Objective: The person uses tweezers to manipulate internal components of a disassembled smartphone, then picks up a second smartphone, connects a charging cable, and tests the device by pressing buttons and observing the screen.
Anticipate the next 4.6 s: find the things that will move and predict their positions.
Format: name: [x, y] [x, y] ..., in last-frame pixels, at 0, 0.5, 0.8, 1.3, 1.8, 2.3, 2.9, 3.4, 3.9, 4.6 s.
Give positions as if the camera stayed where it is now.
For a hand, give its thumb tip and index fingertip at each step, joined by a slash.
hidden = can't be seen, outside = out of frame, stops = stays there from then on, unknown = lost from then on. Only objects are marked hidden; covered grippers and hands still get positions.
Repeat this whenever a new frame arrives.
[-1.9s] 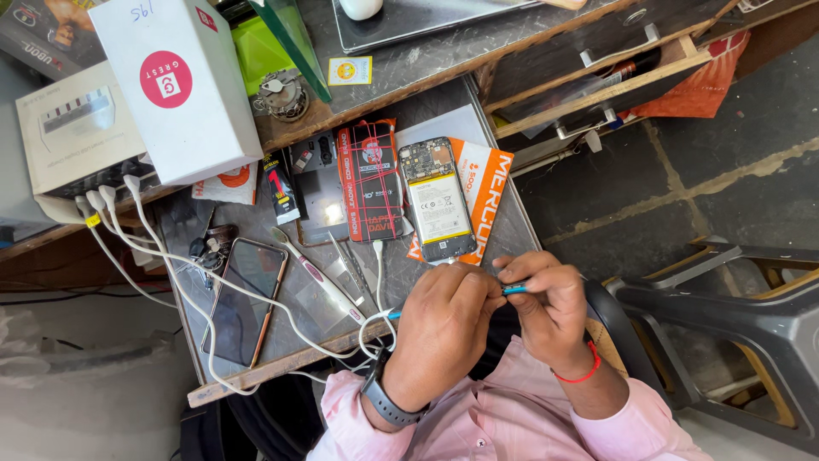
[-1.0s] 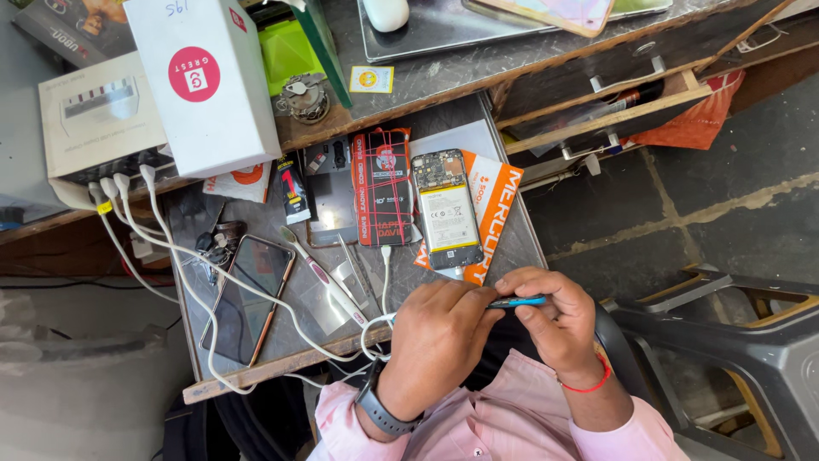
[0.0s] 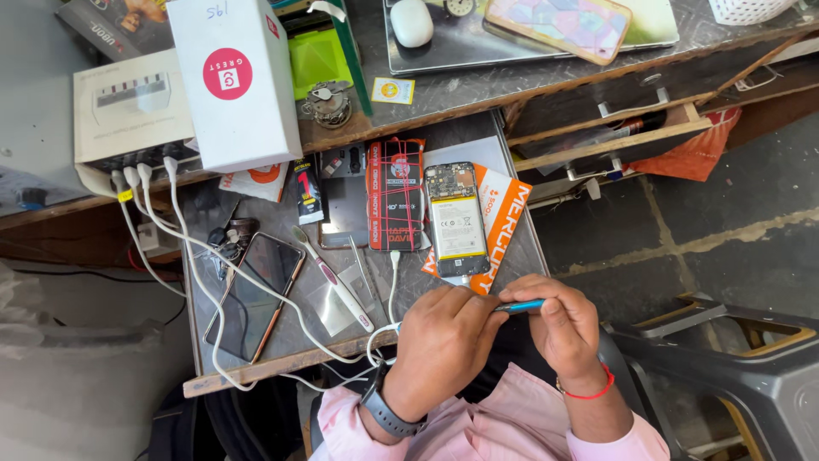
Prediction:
blue smartphone: [507, 307] [490, 298] [495, 313] [475, 323] [460, 327] [468, 329] [514, 288] [496, 308] [484, 303] [509, 265]
white charging cable: [371, 342] [363, 345] [364, 343] [366, 347] [475, 374] [470, 375] [476, 397] [481, 412] [467, 398] [379, 384]
left hand: [503, 319]/[493, 309] [480, 305]/[474, 295] [500, 322]/[489, 301] [495, 333]/[483, 307] [460, 343]/[448, 318] [457, 356]/[452, 323] [501, 359]/[466, 276] [482, 340]/[460, 292] [471, 334]/[456, 291] [491, 347]/[470, 322]
right hand: [552, 304]/[518, 296] [531, 301]/[501, 287] [521, 315]/[496, 297] [500, 325]/[479, 306] [476, 324]/[457, 305] [472, 311]/[460, 306] [539, 249]/[495, 215] [577, 241]/[487, 202] [509, 249]/[482, 212] [550, 222]/[543, 191]

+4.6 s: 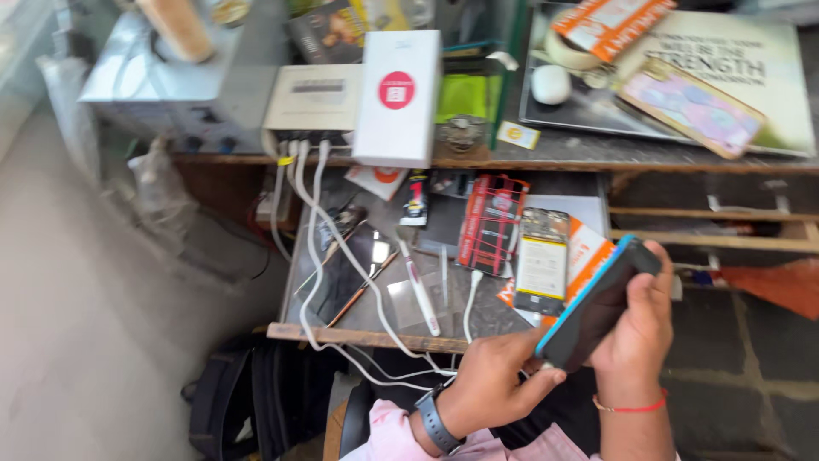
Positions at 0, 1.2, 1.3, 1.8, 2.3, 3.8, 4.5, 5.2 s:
blue smartphone: [598, 305] [613, 271] [630, 272] [619, 280] [618, 283] [620, 278] [629, 284] [792, 283]
white charging cable: [442, 373] [549, 345] [557, 347] [565, 362] [572, 364] [574, 355] stops
left hand: [561, 374]/[544, 345] [551, 359]/[539, 351] [553, 358]/[541, 344] [518, 328]/[510, 321] [546, 337]/[538, 308] [574, 329]/[569, 302] [585, 358]/[559, 350] [575, 362]/[558, 364]
right hand: [651, 277]/[649, 249] [654, 284]/[603, 252] [674, 287]/[623, 253] [667, 290]/[609, 254] [666, 288]/[615, 249] [673, 280]/[614, 245] [677, 296]/[624, 253] outside/[806, 250]

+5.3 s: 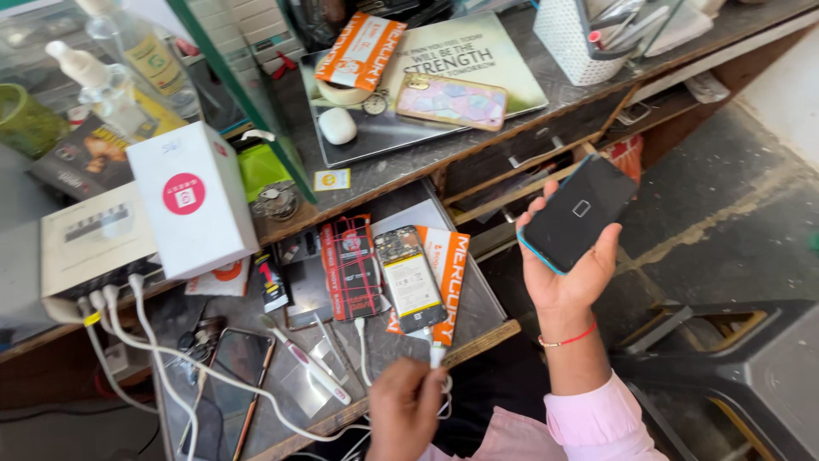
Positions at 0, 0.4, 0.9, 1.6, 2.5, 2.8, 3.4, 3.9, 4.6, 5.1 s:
blue smartphone: [578, 214] [561, 216] [555, 220] [553, 219] [580, 204] [579, 205] [715, 161] [712, 155] [755, 159] [725, 180]
white charging cable: [436, 359] [400, 352] [377, 350] [377, 354] [381, 352] [383, 351] [391, 351] [393, 351] [393, 357] [401, 353]
left hand: [439, 369]/[431, 378] [402, 363]/[409, 378] [375, 360]/[388, 369] [377, 366]/[388, 376] [382, 364]/[392, 373] [384, 364]/[392, 373] [390, 363]/[398, 375] [391, 363]/[399, 377] [394, 368]/[400, 378] [402, 362]/[405, 376]
right hand: [622, 219]/[574, 181] [602, 218]/[559, 181] [597, 220]/[552, 186] [598, 221]/[551, 187] [622, 208]/[580, 170] [622, 211]/[579, 174] [632, 184]/[763, 169] [685, 194]/[756, 141] [694, 194]/[783, 154] [710, 210]/[795, 166]

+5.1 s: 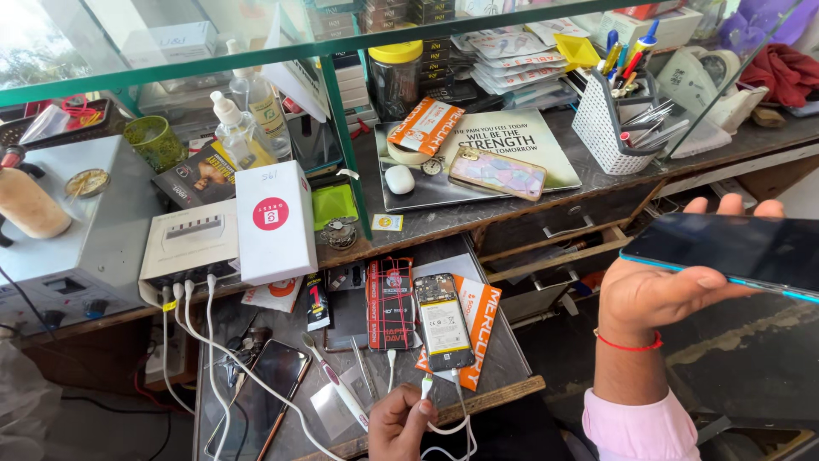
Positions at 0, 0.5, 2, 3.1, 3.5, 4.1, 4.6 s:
blue smartphone: [729, 251] [734, 240] [532, 299] [597, 289] [595, 286] [574, 302] [557, 302]
white charging cable: [426, 389] [425, 389] [502, 361] [517, 337] [516, 334] [509, 354] [495, 355]
left hand: [427, 398]/[428, 414] [425, 399]/[428, 413] [500, 367]/[491, 390] [464, 396]/[457, 395] [464, 392]/[459, 389] [571, 434]/[534, 342] [555, 428]/[518, 344]
right hand: [717, 274]/[790, 245] [753, 278]/[772, 211] [574, 300]/[510, 278] [640, 309]/[588, 263] [637, 303]/[583, 260] [613, 321]/[552, 285] [597, 313]/[536, 279]

